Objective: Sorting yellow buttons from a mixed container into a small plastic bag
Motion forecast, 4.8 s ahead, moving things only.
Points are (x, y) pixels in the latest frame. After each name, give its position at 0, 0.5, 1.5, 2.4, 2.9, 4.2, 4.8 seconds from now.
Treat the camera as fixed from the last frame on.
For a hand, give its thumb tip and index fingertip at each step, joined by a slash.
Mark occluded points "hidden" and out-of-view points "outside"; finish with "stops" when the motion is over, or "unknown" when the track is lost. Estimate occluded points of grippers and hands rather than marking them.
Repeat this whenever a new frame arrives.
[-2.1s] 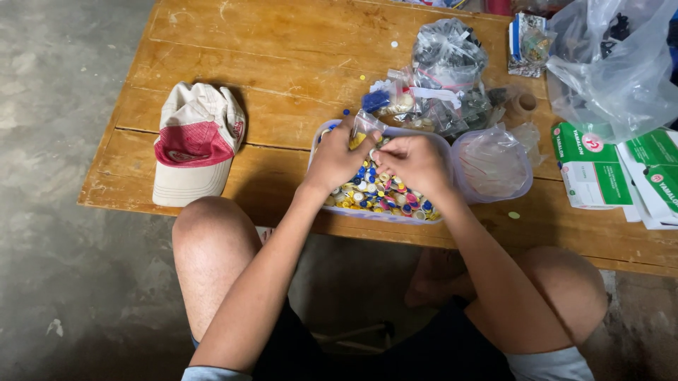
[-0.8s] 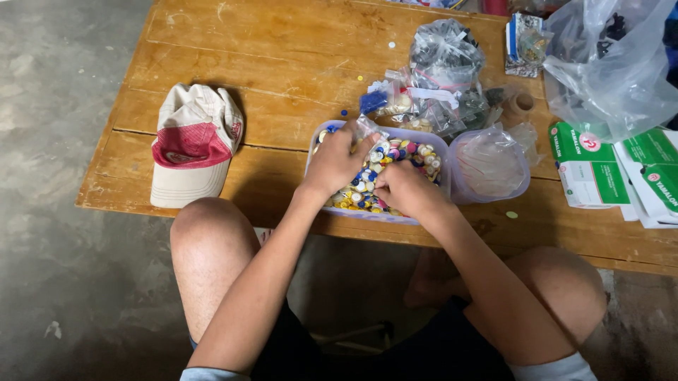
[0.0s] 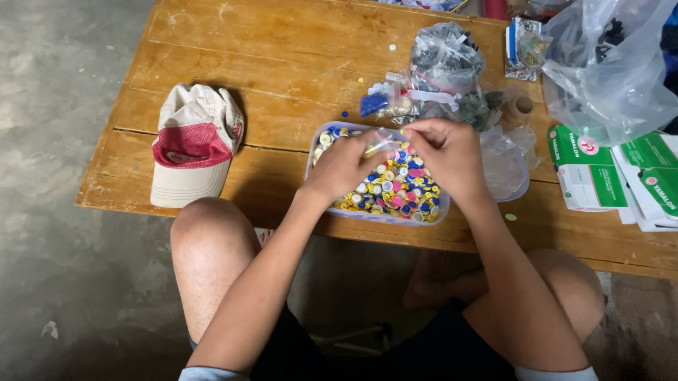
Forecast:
small clear plastic bag of yellow buttons: (379, 145) (373, 139) (359, 143) (354, 159) (360, 154) (371, 136) (371, 145)
left hand: (388, 150)/(384, 142) (393, 143)/(387, 134) (357, 102)/(366, 115) (349, 144)/(363, 145) (354, 142)/(367, 140) (379, 142)/(380, 121) (377, 156)/(384, 133)
right hand: (409, 133)/(400, 127) (413, 127)/(404, 111) (390, 150)/(372, 150) (365, 185)/(370, 179) (380, 172)/(374, 165) (388, 178)/(382, 174) (398, 163)/(400, 170)

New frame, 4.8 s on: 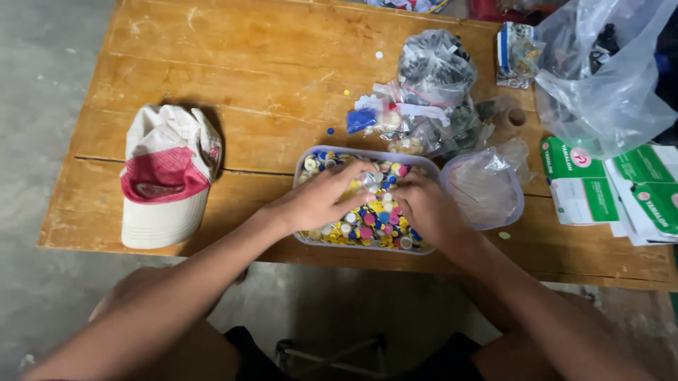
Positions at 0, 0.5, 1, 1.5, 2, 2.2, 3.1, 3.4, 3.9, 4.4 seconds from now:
small clear plastic bag of yellow buttons: (363, 183) (367, 182) (364, 186) (363, 190) (369, 190) (370, 192) (367, 189) (349, 157) (351, 163) (353, 169)
yellow button: hidden hidden hidden (385, 198) (401, 183) (393, 188) hidden hidden hidden hidden
left hand: (370, 196)/(377, 168) (375, 200)/(379, 162) (373, 204)/(378, 172) (370, 204)/(374, 174) (379, 209)/(387, 176) (379, 214)/(386, 180) (384, 198)/(384, 174) (351, 135)/(363, 142) (364, 146)/(361, 133) (371, 169)/(373, 158)
right hand: (392, 194)/(394, 200) (380, 215)/(383, 211) (375, 214)/(379, 214) (385, 200)/(381, 190) (403, 187)/(401, 175) (397, 194)/(395, 178) (403, 182)/(403, 173) (383, 214)/(374, 207) (361, 214)/(358, 204) (367, 213)/(361, 205)

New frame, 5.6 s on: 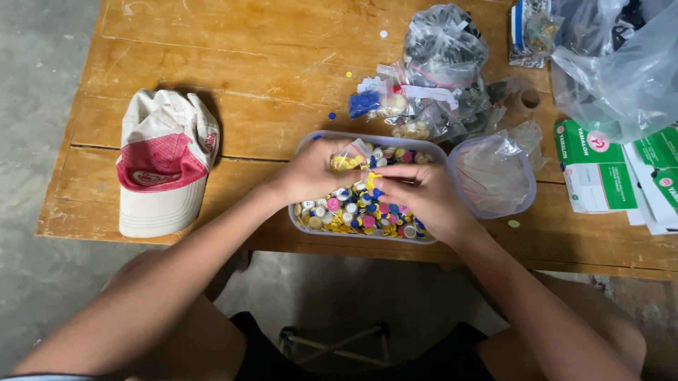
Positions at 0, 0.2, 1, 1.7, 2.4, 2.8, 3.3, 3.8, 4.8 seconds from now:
small clear plastic bag of yellow buttons: (350, 158) (353, 157) (351, 153) (356, 165) (360, 169) (361, 180) (362, 182) (362, 183) (350, 150)
yellow button: (374, 177) (377, 173) (388, 170) (401, 159) (396, 164) (393, 167) (397, 171) hidden hidden
left hand: (369, 172)/(367, 160) (374, 180)/(379, 160) (366, 176)/(376, 157) (373, 154)/(373, 173) (385, 185)/(382, 168) (383, 198)/(382, 170) (383, 201)/(384, 170) (385, 203)/(384, 173) (357, 127)/(364, 132)
right hand: (375, 185)/(374, 169) (377, 181)/(377, 166) (378, 176)/(380, 164) (395, 163)/(394, 152) (388, 169)/(389, 157) (387, 177)/(386, 164) (405, 175)/(387, 153) (391, 178)/(380, 159) (374, 194)/(366, 182)

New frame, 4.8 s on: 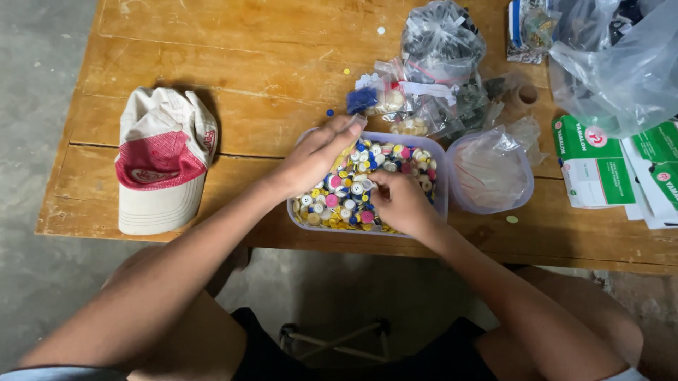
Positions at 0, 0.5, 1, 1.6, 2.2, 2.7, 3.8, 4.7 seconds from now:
small clear plastic bag of yellow buttons: (347, 146) (353, 167) (354, 165) (356, 170) (358, 175) (357, 168) (355, 168) (352, 163)
left hand: (354, 123)/(362, 128) (355, 195)/(370, 145) (354, 177)/(367, 152) (360, 186)/(369, 162) (368, 185)/(374, 162) (370, 183)/(376, 157) (361, 185)/(368, 158) (360, 176)/(364, 155)
right hand: (372, 190)/(364, 178) (366, 187)/(353, 178) (379, 163)/(368, 158) (392, 156)/(384, 147) (389, 159)/(383, 149) (392, 159)/(385, 146) (382, 173)/(372, 152) (382, 170)/(377, 159)

